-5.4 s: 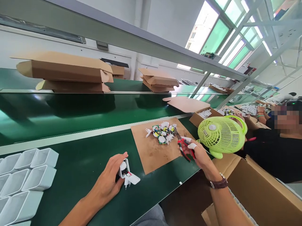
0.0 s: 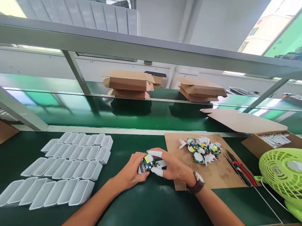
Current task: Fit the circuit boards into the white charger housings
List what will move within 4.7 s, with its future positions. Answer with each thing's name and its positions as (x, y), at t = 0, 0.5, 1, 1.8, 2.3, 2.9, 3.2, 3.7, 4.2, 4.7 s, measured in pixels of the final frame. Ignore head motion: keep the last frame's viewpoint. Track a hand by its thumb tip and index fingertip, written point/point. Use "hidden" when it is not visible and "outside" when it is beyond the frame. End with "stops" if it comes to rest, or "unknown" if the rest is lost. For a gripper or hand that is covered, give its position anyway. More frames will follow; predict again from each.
white charger housing: (142, 167) (141, 160) (143, 160) (145, 161) (144, 160) (144, 160) (144, 160) (150, 160) stops
circuit board with white plug cap: (150, 162) (153, 158) (155, 159) (154, 160) (154, 160) (154, 159) (154, 160) (147, 164) (145, 160) (147, 156)
left hand: (146, 171)/(150, 157) (144, 164)/(143, 145) (143, 162)/(144, 145) (143, 162)/(148, 147) (144, 161)/(148, 147) (144, 162)/(148, 146) (145, 162)/(148, 146) (147, 167)/(149, 148) (150, 166)/(144, 147) (149, 166)/(143, 147)
right hand: (154, 169)/(148, 153) (159, 163)/(158, 149) (159, 164)/(158, 150) (160, 166)/(156, 152) (161, 166)/(155, 154) (161, 166)/(155, 155) (161, 165)/(154, 155) (157, 166)/(154, 155) (156, 164)/(150, 160) (158, 165)/(152, 166)

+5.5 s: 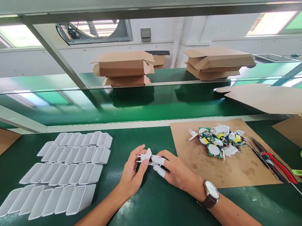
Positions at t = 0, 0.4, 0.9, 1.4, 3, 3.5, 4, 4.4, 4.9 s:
white charger housing: (155, 161) (153, 162) (154, 164) (147, 156) (170, 132) stops
circuit board with white plug cap: (147, 157) (151, 149) (148, 150) (145, 151) (171, 124) stops
white charger housing: (81, 199) (81, 199) (81, 199) (81, 199) (88, 196) (143, 153) (140, 157) stops
circuit board with white plug cap: hidden hidden hidden hidden (204, 139) (195, 151) (185, 150) (162, 170) (153, 168)
left hand: (145, 159)/(144, 148) (156, 172)/(145, 149) (158, 174)/(145, 152) (150, 159)/(146, 144) (95, 203)/(89, 208) (144, 160)/(141, 162) (142, 164)/(140, 163) (141, 165)/(140, 163) (142, 165)/(139, 149)
right hand: (158, 167)/(151, 162) (157, 158)/(152, 156) (156, 161)/(150, 163) (163, 158)/(156, 158) (205, 139)/(203, 140) (208, 149)/(199, 145) (193, 153)/(186, 154) (172, 158)/(170, 160) (161, 182)/(152, 161)

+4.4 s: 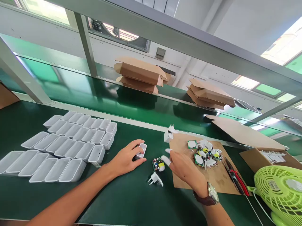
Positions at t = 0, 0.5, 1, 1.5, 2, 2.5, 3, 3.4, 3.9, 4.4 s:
white charger housing: (141, 151) (141, 151) (140, 151) (143, 152) (143, 152) (144, 152) (144, 152) (146, 154) (150, 154) (153, 152)
circuit board with white plug cap: (158, 166) (152, 162) (152, 162) (156, 154) (155, 154) (156, 154) (156, 154) (155, 156) (144, 150) (148, 150)
left hand: (142, 157)/(141, 155) (142, 158)/(144, 143) (140, 159)/(143, 140) (143, 155)/(147, 141) (142, 155)/(149, 142) (142, 155)/(149, 142) (142, 155)/(149, 142) (144, 158)/(151, 144) (145, 154)/(147, 140) (147, 160)/(142, 137)
right hand: (168, 157)/(165, 159) (156, 175)/(153, 156) (161, 165)/(154, 156) (162, 160)/(161, 149) (163, 162)/(158, 148) (162, 161)/(158, 147) (163, 160)/(159, 148) (160, 162)/(156, 150) (153, 159)/(147, 153) (155, 158)/(150, 152)

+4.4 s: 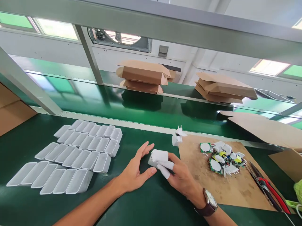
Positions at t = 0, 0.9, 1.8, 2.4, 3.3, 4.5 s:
circuit board with white plug cap: (154, 157) (153, 156) (152, 155) (153, 155) (156, 154) (162, 149)
left hand: (153, 167)/(147, 142) (150, 162)/(150, 149) (150, 160)/(152, 151) (158, 172)/(152, 149) (161, 178)/(146, 141) (159, 172)/(152, 146)
right hand: (162, 165)/(155, 160) (161, 168)/(155, 160) (161, 166)/(156, 157) (163, 159)/(155, 161) (163, 167)/(155, 164) (164, 161)/(158, 154)

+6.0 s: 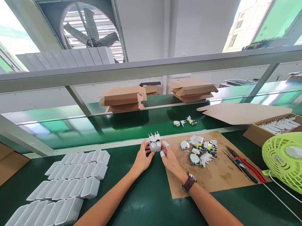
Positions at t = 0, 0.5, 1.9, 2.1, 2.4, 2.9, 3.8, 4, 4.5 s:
white charger housing: (69, 212) hidden hidden (141, 173) (138, 172) (138, 172) (130, 169) (128, 167) (130, 170)
circuit board with white plug cap: (180, 123) (180, 123) (159, 123) (155, 125) (172, 123) (185, 154) (141, 165) (138, 163) (143, 162)
left hand: (153, 152)/(148, 139) (97, 186)/(86, 188) unknown
right hand: (161, 153)/(159, 142) (164, 148)/(164, 137) (159, 122)/(160, 120) (154, 126)/(156, 123) (172, 127)/(172, 123) (184, 157)/(184, 152) (148, 169)/(143, 159) (145, 174)/(143, 166) (148, 169)/(144, 167)

